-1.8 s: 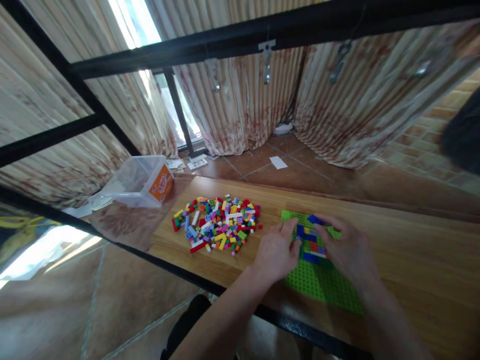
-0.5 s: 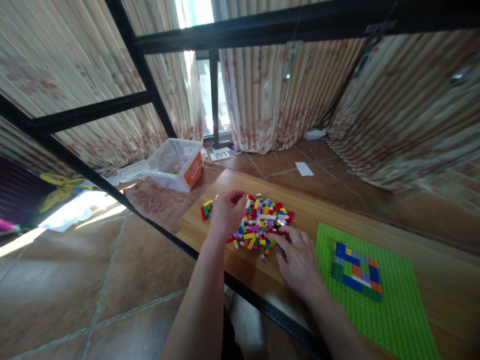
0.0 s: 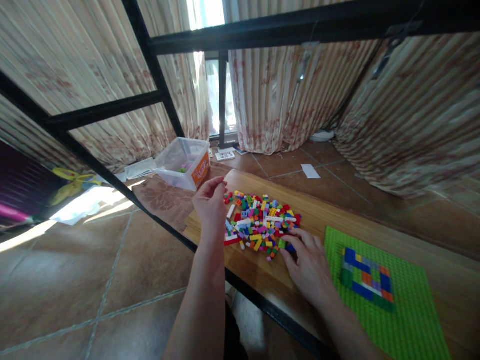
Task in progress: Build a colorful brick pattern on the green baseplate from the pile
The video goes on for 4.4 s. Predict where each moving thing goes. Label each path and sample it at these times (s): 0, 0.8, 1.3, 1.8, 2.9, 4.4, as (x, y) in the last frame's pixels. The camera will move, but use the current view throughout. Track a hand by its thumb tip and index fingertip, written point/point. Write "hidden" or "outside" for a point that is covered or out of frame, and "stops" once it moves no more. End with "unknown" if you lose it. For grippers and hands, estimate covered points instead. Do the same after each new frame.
long white brick: (275, 219) (242, 223) (242, 222) (245, 202) hidden hidden
left hand: (224, 185)/(224, 179) (187, 186)/(184, 182) (182, 186)/(180, 183) (234, 192)/(234, 197) (241, 205)/(245, 202) (234, 211)/(240, 201)
right hand: (284, 248)/(282, 240) (243, 236)/(244, 228) (247, 222)/(246, 220) (251, 210)/(250, 207) (249, 218)/(249, 212) (267, 211)/(266, 211)

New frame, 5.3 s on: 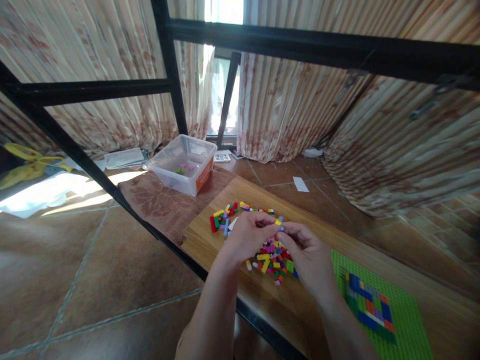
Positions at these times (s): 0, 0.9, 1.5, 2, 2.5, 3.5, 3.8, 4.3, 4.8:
yellow brick: hidden hidden hidden hidden (280, 231) (280, 231) (280, 231) (282, 230) (340, 265)
left hand: (280, 228)/(281, 233) (255, 239)/(257, 238) (256, 234)/(254, 235) (275, 232)/(275, 240) (268, 229)/(267, 236) (242, 215)/(245, 221) (243, 215)/(247, 220) (249, 216)/(253, 221) (333, 267)/(337, 261)
right hand: (279, 234)/(276, 229) (288, 244)/(284, 242) (271, 234)/(269, 220) (270, 242)/(270, 224) (286, 237)/(284, 233) (275, 237)/(274, 230) (282, 233)/(281, 227) (283, 234)/(282, 229) (341, 272)/(326, 269)

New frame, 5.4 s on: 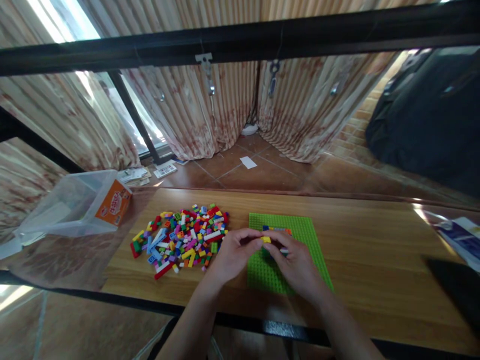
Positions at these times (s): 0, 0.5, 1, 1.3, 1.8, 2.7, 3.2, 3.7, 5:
yellow brick: (266, 239) (297, 225) (287, 228) (279, 233) (282, 239) (274, 245) stops
left hand: (264, 241)/(268, 238) (267, 238)/(266, 218) (278, 255)/(274, 223) (279, 256)/(274, 224) (261, 246)/(268, 221) (268, 241)/(266, 230) (268, 241)/(266, 233) (270, 237)/(265, 231) (214, 213)/(216, 212)
right hand: (266, 244)/(259, 237) (300, 229)/(296, 226) (292, 231)/(288, 229) (281, 235)/(282, 237) (285, 241)/(282, 240) (276, 247)/(273, 244) (276, 246)/(274, 242) (280, 236)/(279, 231) (248, 250)/(236, 247)

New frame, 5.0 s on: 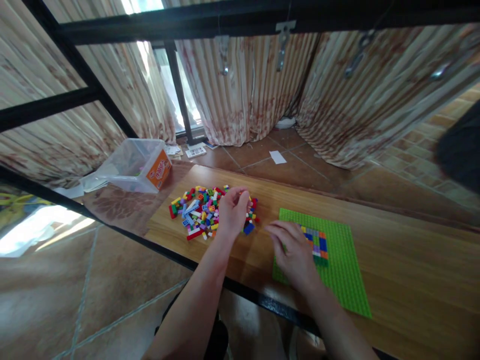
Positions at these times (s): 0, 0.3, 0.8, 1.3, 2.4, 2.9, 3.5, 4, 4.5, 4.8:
dark blue brick: (249, 228) (246, 230) (259, 229) (314, 225) (297, 248) (299, 248) (298, 249) (298, 250) (304, 229) (304, 229)
left hand: (249, 192)/(251, 192) (242, 192)/(242, 192) (249, 198)/(249, 196) (280, 221)/(283, 219) (293, 243)/(297, 234) (289, 240)/(297, 234) (296, 244)/(298, 235) (294, 243)/(296, 237) (296, 243)/(297, 237) (301, 257)/(294, 230)
right hand: (276, 234)/(265, 229) (251, 234)/(243, 228) (259, 232)/(254, 229) (318, 231)/(312, 224) (295, 254)/(298, 250) (306, 252)/(308, 251) (306, 250)/(300, 248) (304, 247)/(299, 249) (321, 238)/(314, 240) (334, 230)/(331, 216)

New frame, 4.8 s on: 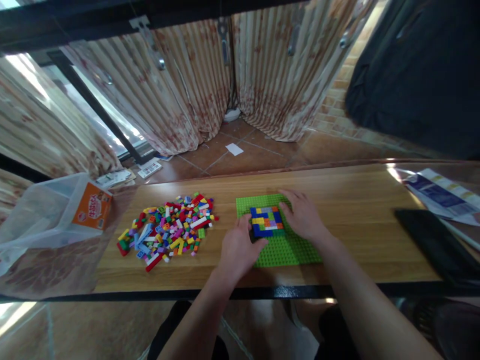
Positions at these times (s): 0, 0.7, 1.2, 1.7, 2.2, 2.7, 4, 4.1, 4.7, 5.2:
green baseplate with brick pattern: (275, 228) (280, 250) (273, 236) (277, 231) (272, 232) stops
red brick: hidden hidden hidden hidden hidden (185, 215) (259, 216) (260, 216) stops
left hand: (262, 239)/(252, 217) (250, 228)/(260, 212) (250, 220)/(256, 211) (259, 225)/(256, 205) (209, 210)/(209, 199) (177, 226)/(184, 210) (257, 216)/(260, 216) (260, 215)/(262, 214) (263, 215)/(261, 220) (261, 221)/(260, 217)
right hand: (282, 203)/(278, 192) (280, 217)/(272, 214) (280, 213)/(272, 209) (282, 209)/(277, 207) (278, 207)/(278, 205) (275, 207)/(276, 206) (276, 203)/(272, 202) (277, 204)/(272, 204) (277, 207)/(273, 207) (274, 207)/(272, 201)

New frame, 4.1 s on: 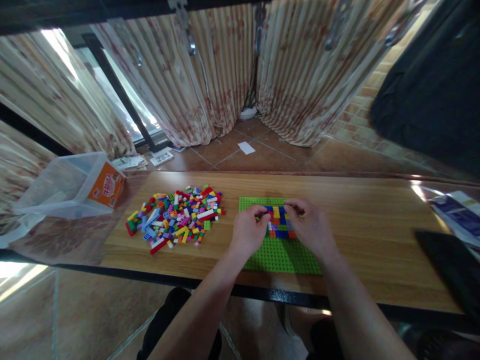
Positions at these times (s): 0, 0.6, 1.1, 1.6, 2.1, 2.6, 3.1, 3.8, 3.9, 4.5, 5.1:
red brick: (268, 216) (272, 220) (271, 217) (272, 218) (274, 221) (275, 225) (272, 221) stops
red brick: hidden hidden hidden hidden hidden hidden hidden hidden hidden (207, 189) (265, 212)
left hand: (268, 215)/(270, 214) (271, 215)/(268, 220) (268, 221)/(267, 217) (269, 221)/(272, 216) (270, 221)/(273, 222) (270, 223)/(273, 225) (268, 224)/(271, 221) (213, 193)/(211, 187) (212, 193)/(212, 188) (205, 192)/(210, 187) (267, 215)/(268, 210)
right hand: (287, 206)/(282, 205) (287, 209)/(282, 208) (283, 209)/(282, 203) (277, 210)/(279, 202) (276, 212)/(277, 202) (276, 211)/(278, 199) (274, 212)/(279, 202) (273, 215)/(276, 206) (273, 214)/(275, 207) (277, 209)/(274, 204) (264, 219)/(260, 209)

